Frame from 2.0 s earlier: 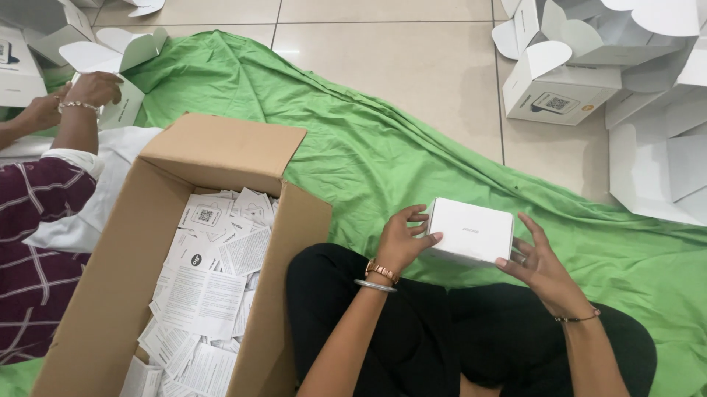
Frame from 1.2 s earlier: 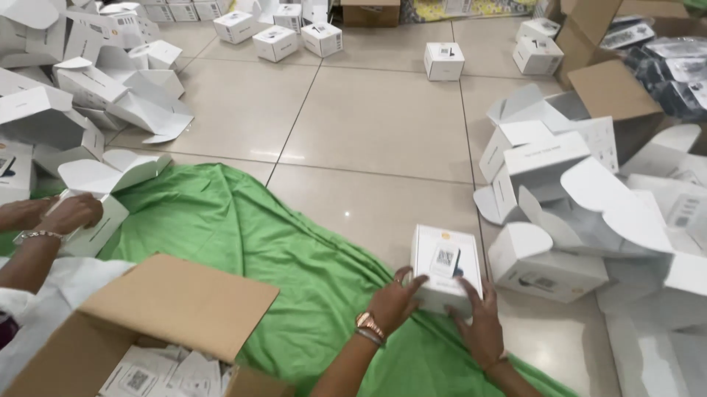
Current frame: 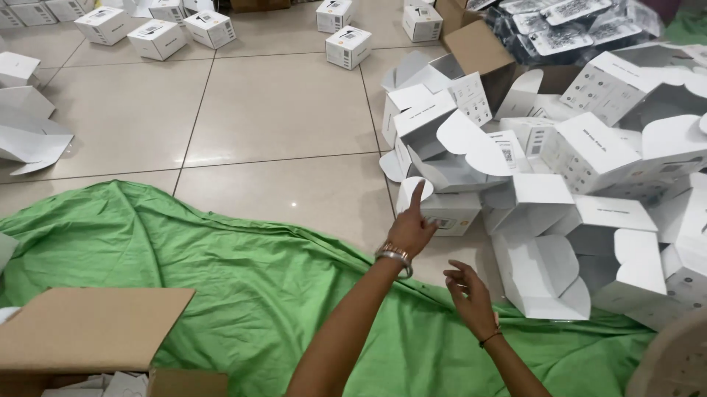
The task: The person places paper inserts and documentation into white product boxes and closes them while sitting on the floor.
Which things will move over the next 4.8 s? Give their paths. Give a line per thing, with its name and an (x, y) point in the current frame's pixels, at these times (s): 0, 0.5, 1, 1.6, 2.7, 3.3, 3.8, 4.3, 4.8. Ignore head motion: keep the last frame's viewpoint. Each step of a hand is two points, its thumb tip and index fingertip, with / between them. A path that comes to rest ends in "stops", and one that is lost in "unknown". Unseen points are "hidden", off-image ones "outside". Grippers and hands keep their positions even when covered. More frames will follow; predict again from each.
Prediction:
white product box with hinged lid: (444, 210) (424, 215) (427, 272) (420, 274) (374, 264) (347, 379) (367, 364) (362, 350) (362, 350)
empty open white product box: (447, 141) (437, 147) (512, 226) (444, 206) stops
left hand: (438, 227)/(419, 181) (421, 203)/(424, 200) (387, 284)/(397, 272) (390, 268)/(384, 250) (347, 343)/(302, 313) outside/(333, 376) (331, 386)/(318, 352) outside (111, 378)/(123, 355)
right hand: (448, 281)/(450, 261) (468, 185)/(480, 171) (551, 235)/(554, 238) (443, 300)/(460, 263) (424, 250)/(428, 246) (390, 300)/(380, 298) (389, 389)/(408, 346) outside/(192, 373) outside

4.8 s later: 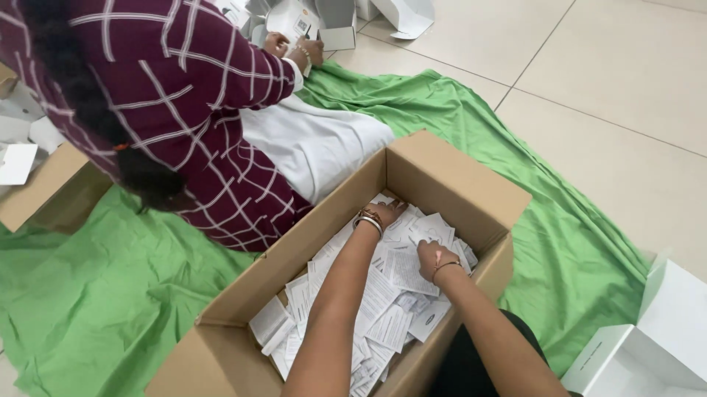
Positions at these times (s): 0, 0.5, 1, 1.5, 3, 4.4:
Jio warranty leaflet: (431, 232) (437, 232) (438, 261) (446, 260) outside (638, 386)
QR code card: (387, 210) (387, 210) (387, 210) (398, 233) (653, 388) (607, 370)
left hand: (396, 215)/(406, 205) (390, 212)/(392, 206) (385, 243)/(394, 212) (375, 227)/(371, 204) (631, 379)/(631, 346) (588, 396)/(573, 376)
right hand: (429, 265)/(428, 257) (423, 260)/(425, 256) (453, 253)/(447, 241) (457, 248)/(464, 223) outside outside

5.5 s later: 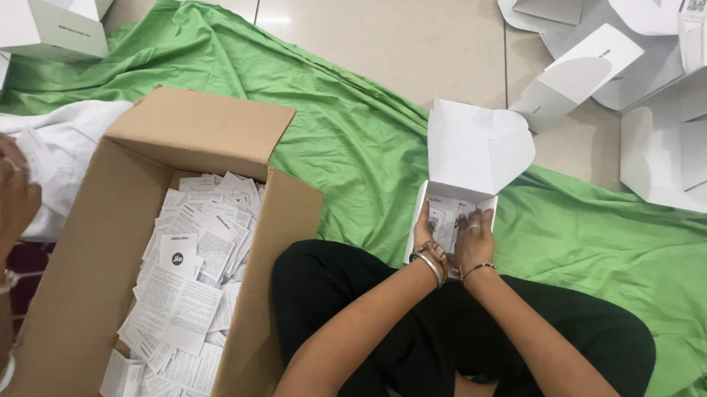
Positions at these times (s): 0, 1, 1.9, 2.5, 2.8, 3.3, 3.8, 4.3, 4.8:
Jio warranty leaflet: (458, 217) (464, 231) (464, 231) (464, 231) (464, 231) (464, 231) hidden hidden hidden
small paper slip: hidden (246, 258) (204, 263) (455, 235) (461, 252) (452, 249) stops
left hand: (423, 200)/(453, 202) (251, 291)/(248, 265) (214, 270)/(222, 266) (448, 235)/(452, 226) (449, 252)/(452, 253) (518, 290)/(533, 267) outside outside outside
right hand: (446, 255)/(465, 213) (277, 269)/(251, 252) (199, 254)/(192, 239) (468, 241)/(464, 230) (473, 264)/(464, 259) (526, 310)/(534, 296) outside outside outside

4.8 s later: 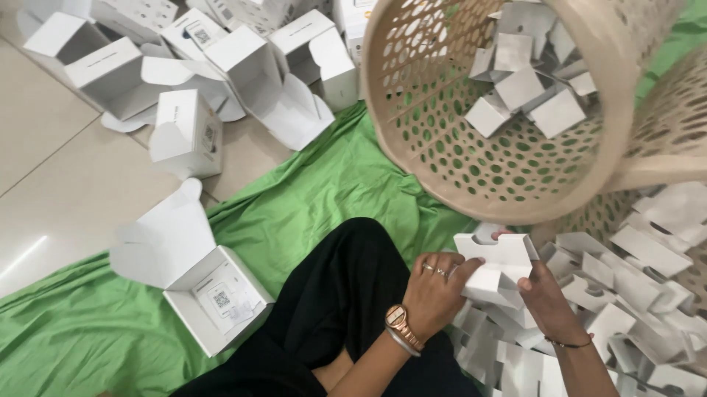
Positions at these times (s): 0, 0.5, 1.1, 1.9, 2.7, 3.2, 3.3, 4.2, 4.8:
slotted white cardboard insert: (496, 266) (282, 280) (205, 297) (207, 297) (214, 288) (212, 291) (209, 291) (212, 295) (218, 290)
left hand: (458, 299)/(476, 257) (279, 342)/(228, 313) (201, 310)/(160, 302) (197, 298)/(180, 286) (224, 302)/(195, 287) (228, 310)/(198, 287) (230, 310)/(196, 284) (235, 303)/(199, 283) (354, 197)/(348, 172)
right hand: (531, 274)/(505, 237) (286, 262)/(282, 246) (256, 277)/(248, 262) (226, 273)/(213, 259) (228, 262)/(230, 259) (227, 262)/(228, 261) (228, 264)/(228, 261) (246, 279)/(231, 263) (369, 200)/(359, 173)

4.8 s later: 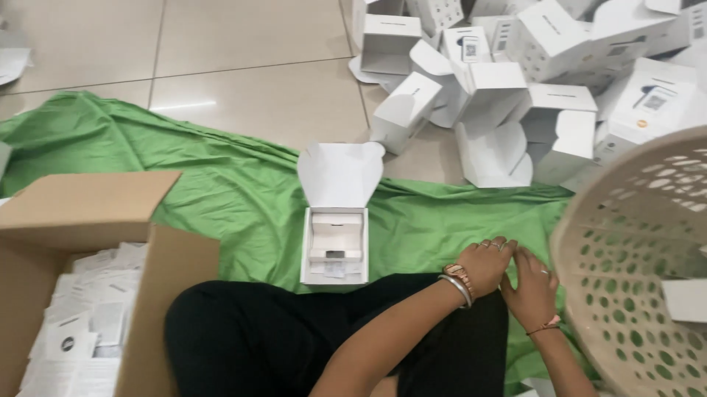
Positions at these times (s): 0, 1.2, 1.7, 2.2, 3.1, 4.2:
white cardboard tray with printed symbols: hidden (697, 318) (702, 317) (493, 239) (359, 220) (351, 218)
left hand: (496, 265)/(508, 241) outside (680, 333)/(706, 292) (462, 278)/(460, 224) (318, 247)/(299, 186) (336, 238)/(308, 190)

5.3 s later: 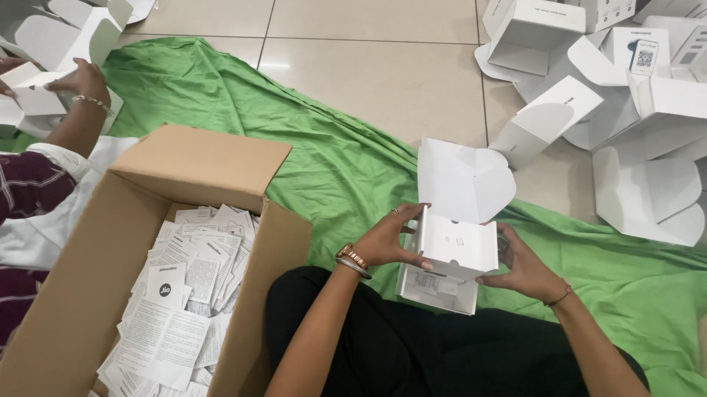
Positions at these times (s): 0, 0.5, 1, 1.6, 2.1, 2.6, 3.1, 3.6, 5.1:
white product box with hinged lid: (440, 265) (440, 265) (440, 265) (440, 265) (445, 268) (449, 267) (451, 273) (465, 276) (462, 271)
white cardboard tray with printed symbols: (457, 245) (455, 251) (454, 248) (448, 250) (445, 257) (448, 260) (450, 262) (449, 276) hidden
left hand: (429, 271)/(430, 205) (424, 280)/(426, 213) (424, 274)/(428, 206) (427, 273)/(427, 209) (421, 255)/(412, 208) (421, 180)/(394, 178) (413, 230)/(409, 223) (419, 275)/(419, 248) (426, 247)/(413, 228)
right hand: (478, 284)/(479, 227) (479, 286)/(483, 226) (470, 276)/(482, 221) (474, 253)/(489, 221) (474, 262)/(492, 238) (506, 200)/(499, 209) (515, 242)/(531, 235) (485, 276)/(501, 267) (509, 256)/(490, 252)

